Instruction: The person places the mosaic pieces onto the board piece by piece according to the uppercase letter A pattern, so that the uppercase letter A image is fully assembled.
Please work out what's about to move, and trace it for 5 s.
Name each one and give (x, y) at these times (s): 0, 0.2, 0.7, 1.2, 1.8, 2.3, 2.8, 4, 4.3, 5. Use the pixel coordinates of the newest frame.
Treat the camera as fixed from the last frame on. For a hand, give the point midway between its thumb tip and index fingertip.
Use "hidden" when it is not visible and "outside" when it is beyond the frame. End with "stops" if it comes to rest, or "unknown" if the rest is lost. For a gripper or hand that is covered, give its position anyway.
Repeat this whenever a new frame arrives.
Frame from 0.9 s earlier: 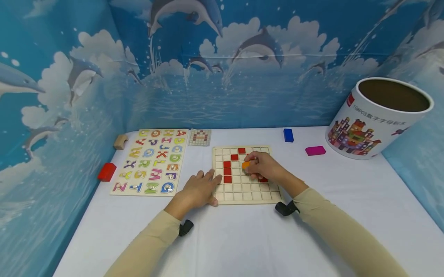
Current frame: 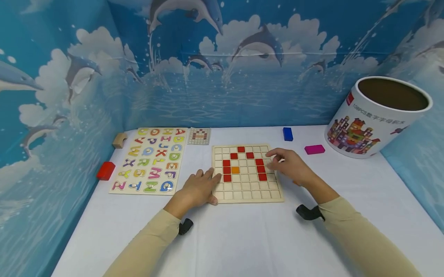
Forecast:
orange square mosaic tile: (298, 181) (298, 181) (298, 181) (298, 180) (299, 171) (259, 161) (246, 167) (244, 170) stops
orange square mosaic tile: (324, 203) (324, 203) (324, 203) (324, 203) (324, 203) (324, 203) (324, 203) (324, 203) (324, 202) (328, 183)
right hand: (273, 161) (293, 162) (304, 174) (304, 180) (300, 171) (264, 161) (251, 169) (327, 196) (325, 198) (329, 177)

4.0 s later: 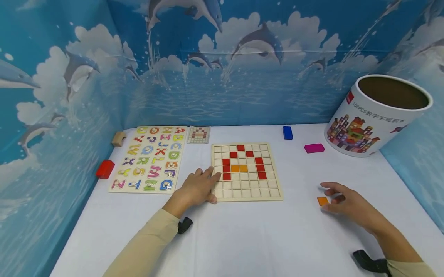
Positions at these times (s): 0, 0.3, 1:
orange square mosaic tile: (323, 201) (323, 201) (327, 181)
right hand: (327, 195) (324, 197) (329, 176)

